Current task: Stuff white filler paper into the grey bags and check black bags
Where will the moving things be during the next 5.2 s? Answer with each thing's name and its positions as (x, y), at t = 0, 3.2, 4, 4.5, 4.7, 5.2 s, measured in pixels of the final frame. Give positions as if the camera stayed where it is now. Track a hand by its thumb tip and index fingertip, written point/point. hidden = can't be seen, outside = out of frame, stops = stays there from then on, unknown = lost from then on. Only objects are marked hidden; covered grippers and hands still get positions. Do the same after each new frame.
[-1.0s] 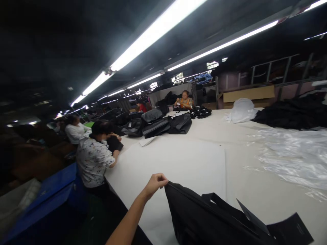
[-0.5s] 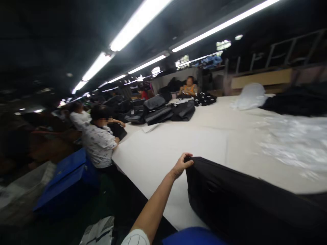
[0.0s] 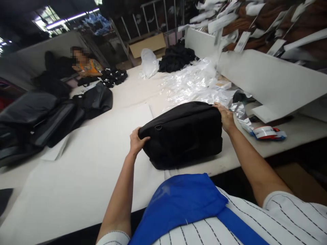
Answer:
black bag with grey lining: (183, 135) hidden (156, 154) (137, 130) (143, 145) (155, 164)

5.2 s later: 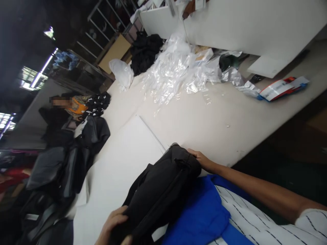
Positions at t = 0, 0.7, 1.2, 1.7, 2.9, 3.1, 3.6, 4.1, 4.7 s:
black bag with grey lining: (158, 194) (136, 226) (144, 226) (141, 231) (138, 224) (138, 224) (137, 219) (140, 213) (139, 211)
right hand: (186, 160)/(181, 157) (163, 167)/(161, 166) (152, 163)/(155, 167) (153, 172)/(151, 171) (158, 165)/(156, 163) (158, 164)/(156, 165) (172, 154)/(172, 161) (180, 178)/(183, 183) (194, 205)/(197, 213)

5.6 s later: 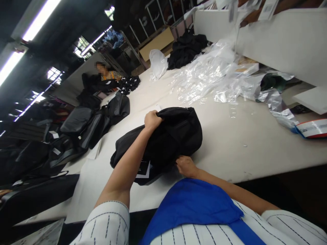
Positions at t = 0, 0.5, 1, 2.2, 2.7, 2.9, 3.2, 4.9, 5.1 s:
black bag with grey lining: (161, 143) (175, 158) (183, 151) (217, 129) (213, 127) (208, 131) (207, 134) (211, 137) (214, 138)
left hand: (162, 119)/(159, 118) (156, 160)/(155, 157) (162, 144)/(160, 147) (200, 124)/(193, 126) (191, 118)/(191, 120) (189, 122)/(189, 129) (183, 135)/(188, 141) (190, 139)/(188, 149) (194, 142)/(193, 152)
right hand: (178, 164)/(178, 165) (193, 168)/(190, 168) (200, 162)/(197, 163) unknown

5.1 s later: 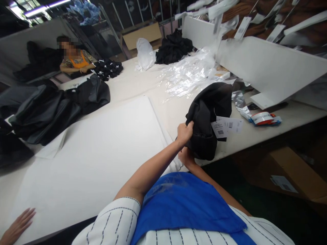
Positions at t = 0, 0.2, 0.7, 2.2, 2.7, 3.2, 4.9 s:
black bag with grey lining: (207, 119) (208, 122) (200, 118) (179, 116) (186, 106) (183, 126) (202, 124)
left hand: (192, 121)/(191, 130) (197, 128)/(197, 136) (177, 122)/(176, 127) (174, 139)/(173, 130) unknown

